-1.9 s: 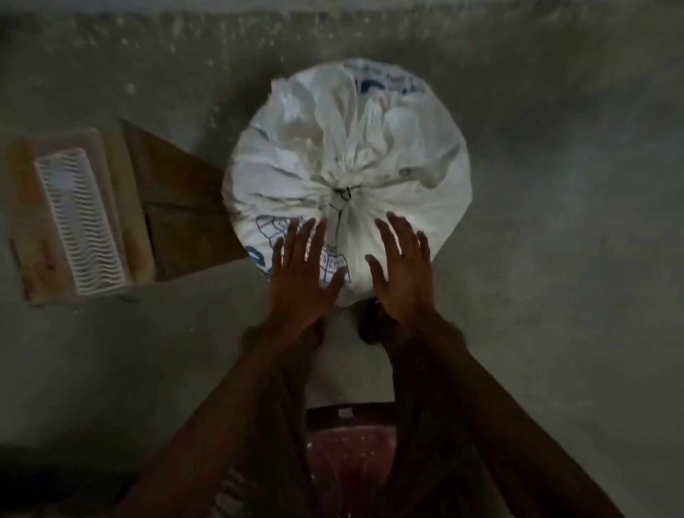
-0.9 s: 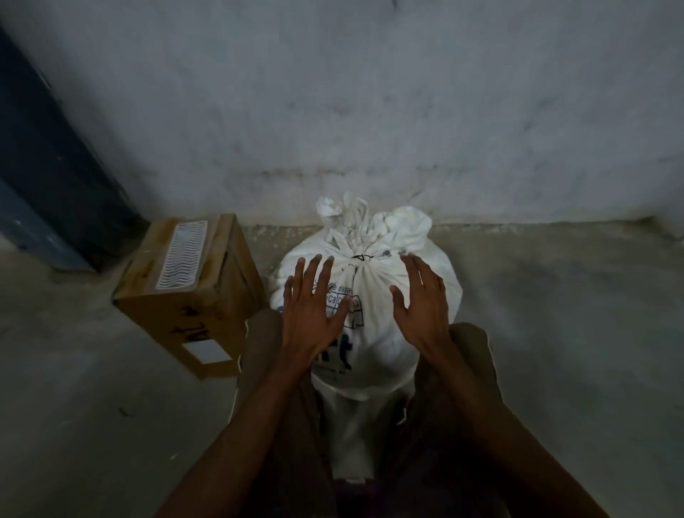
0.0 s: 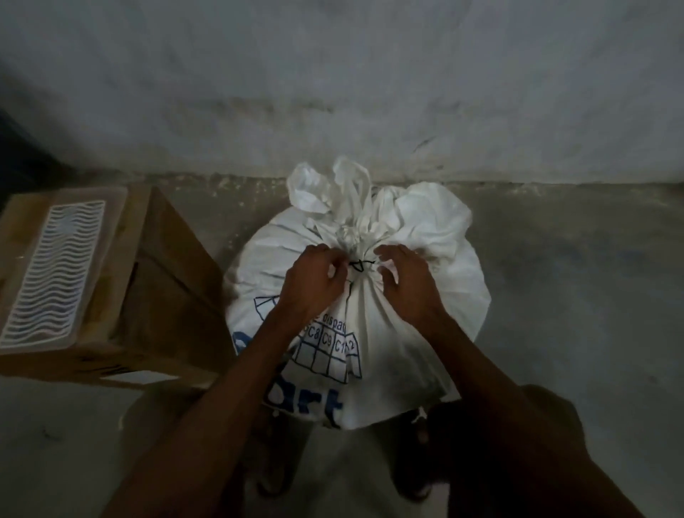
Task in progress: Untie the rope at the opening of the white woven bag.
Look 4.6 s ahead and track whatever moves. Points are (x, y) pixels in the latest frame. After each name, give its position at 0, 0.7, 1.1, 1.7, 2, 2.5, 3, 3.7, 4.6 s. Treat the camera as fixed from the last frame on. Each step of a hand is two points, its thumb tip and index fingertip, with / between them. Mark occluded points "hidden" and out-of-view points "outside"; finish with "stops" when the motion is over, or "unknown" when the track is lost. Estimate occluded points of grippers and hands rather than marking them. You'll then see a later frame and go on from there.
thin black rope: (361, 264) (359, 264) (359, 265) (360, 268) (364, 272) (363, 271) (365, 278) (360, 276) (349, 271)
left hand: (345, 265)/(347, 262) (361, 271)/(350, 260) (359, 267)/(353, 261) (352, 269)/(345, 265) (358, 274)/(357, 268) (353, 264)/(359, 268) (359, 278)/(356, 277) (352, 267)/(360, 266) (321, 265)/(321, 264)
right hand: (384, 268)/(377, 254) (373, 265)/(369, 266) (370, 264)/(366, 262) (371, 274)/(370, 270) (375, 276)/(374, 275) (377, 273)/(373, 272) (378, 278)/(376, 278) (370, 277)/(372, 276) (376, 274)/(373, 275)

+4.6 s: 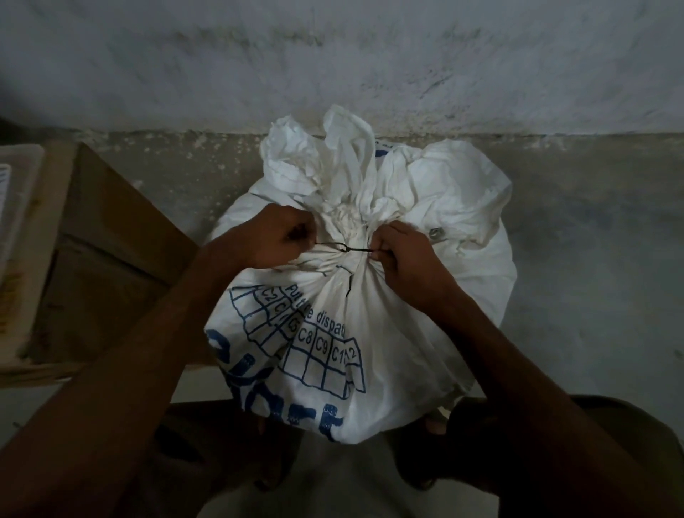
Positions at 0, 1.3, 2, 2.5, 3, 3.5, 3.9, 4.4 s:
thin black rope: (346, 249) (333, 248) (346, 246) (351, 240) (355, 236) (354, 235) (317, 243) (353, 301)
left hand: (310, 243)/(310, 241) (313, 244)/(315, 249) (343, 255)/(346, 240) (337, 242)/(334, 243) (342, 239)/(336, 243) (334, 224)/(327, 244) (300, 207)/(296, 208) (351, 353)/(352, 328)
right hand: (381, 252)/(377, 255) (367, 259)/(354, 250) (372, 256)/(364, 252) (369, 247)/(364, 245) (371, 242)/(366, 243) (373, 239)/(369, 245) (382, 243)/(378, 246) (416, 351)/(419, 353)

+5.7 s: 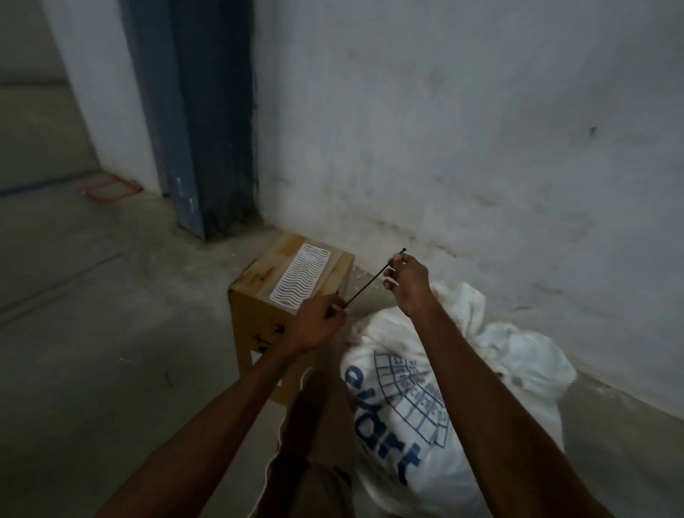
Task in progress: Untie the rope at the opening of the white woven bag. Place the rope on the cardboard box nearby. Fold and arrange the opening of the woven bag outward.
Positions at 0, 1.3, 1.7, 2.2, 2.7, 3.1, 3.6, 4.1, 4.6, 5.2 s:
white woven bag: (449, 395) (449, 395) (449, 395) (449, 395) (449, 395) (450, 385) (459, 399) (462, 410) (470, 413) (480, 455)
thin black rope: (371, 282) (301, 265) (303, 260) (297, 276) stops
left hand: (347, 310)/(346, 306) (295, 276)/(295, 281) (332, 282)/(331, 274) (433, 356)/(430, 349) (463, 365)/(455, 348) (451, 360)/(447, 355) (467, 411)/(471, 382) (489, 411)/(517, 370) (472, 408)/(475, 394) (497, 506)/(485, 481)
right hand: (394, 258)/(391, 261) (327, 260)/(324, 260) (363, 274)/(356, 273) (480, 353)/(474, 352) (474, 381)/(478, 360) (473, 365)/(484, 359) (482, 424)/(501, 387) (508, 478)/(505, 427) (521, 454)/(534, 405) (512, 485)/(508, 453)

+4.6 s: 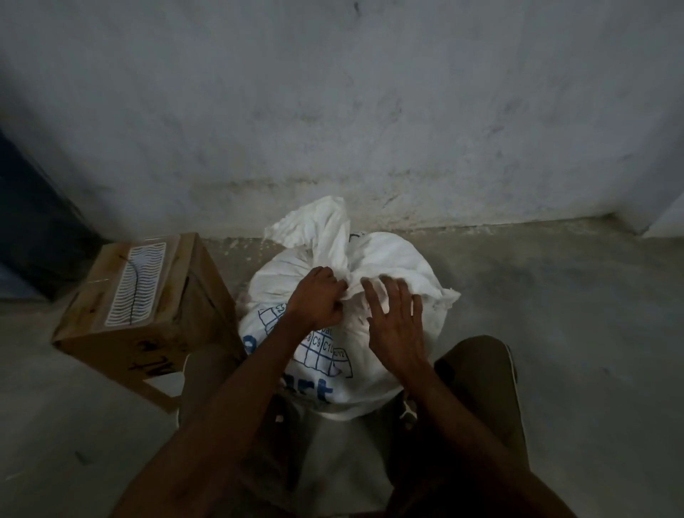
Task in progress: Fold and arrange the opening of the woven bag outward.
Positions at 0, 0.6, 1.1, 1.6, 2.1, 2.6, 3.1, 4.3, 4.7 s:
white woven bag: (344, 315) (340, 349) (342, 317) (345, 321) (340, 323) (340, 320) (347, 326) (340, 302) (344, 308)
left hand: (334, 313)/(334, 299) (340, 383)/(337, 368) (327, 319)/(317, 311) (329, 295)/(313, 301) (311, 300)/(310, 287) (314, 248)/(313, 199) (311, 229)/(304, 222) (308, 197)/(308, 205) (323, 212)/(325, 211)
right hand: (381, 324)/(371, 282) (356, 358)/(349, 335) (355, 316)/(359, 320) (349, 269)/(354, 240) (351, 263)/(378, 216) (336, 238)/(337, 229) (391, 223)/(387, 219) (333, 189)/(333, 196) (359, 199)/(357, 202)

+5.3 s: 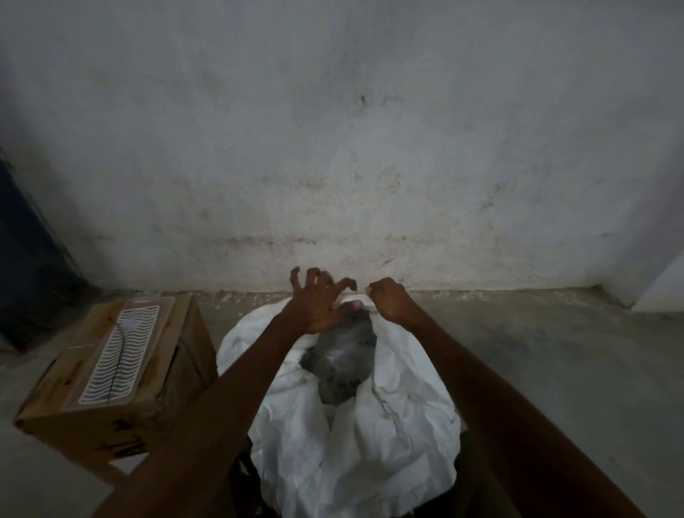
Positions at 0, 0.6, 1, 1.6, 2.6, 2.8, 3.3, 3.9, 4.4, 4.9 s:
white woven bag: (344, 401) (342, 397) (336, 394) (340, 394) (343, 398) (340, 395) (340, 385) (339, 384) (341, 372) (337, 378)
left hand: (355, 300)/(349, 289) (371, 292)/(368, 289) (361, 279)/(360, 283) (394, 292)/(391, 285) (407, 308)/(406, 302) (398, 298)/(390, 294) (407, 296)/(412, 276) (413, 297)/(397, 296) (449, 358)/(431, 312) (375, 316)/(386, 302)
right hand: (372, 294)/(369, 309) (385, 283)/(381, 299) (393, 301)/(399, 301) (401, 292)/(402, 298) (409, 302)/(419, 316) (415, 323)/(434, 318) (428, 304)/(426, 317) (415, 311)/(428, 325) (444, 299)/(425, 300) (425, 310)/(444, 259)

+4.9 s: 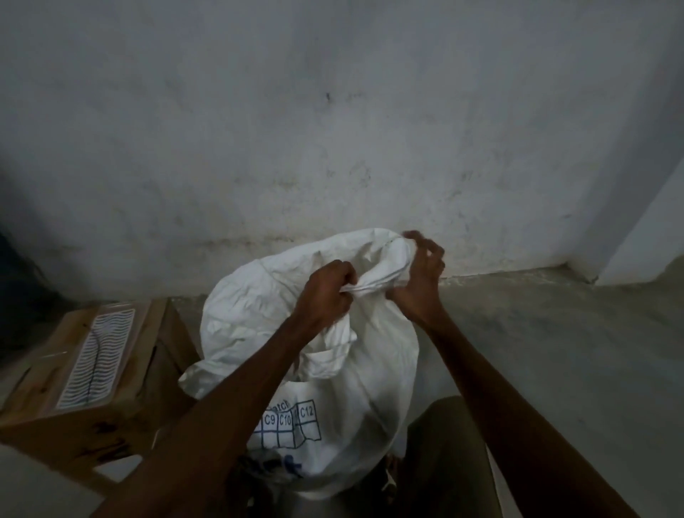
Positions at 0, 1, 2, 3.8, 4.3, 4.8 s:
white woven bag: (310, 358) (311, 367) (317, 368) (311, 373) stops
left hand: (343, 298)/(352, 284) (334, 326)/(344, 313) (327, 351)/(323, 328) (326, 369)/(332, 350) (345, 364)/(339, 350) (328, 363)/(337, 346)
right hand: (388, 289)/(403, 240) (365, 321)/(359, 310) (360, 338)/(349, 330) (401, 314)/(406, 330) (412, 290)/(402, 299) (368, 357)/(348, 326)

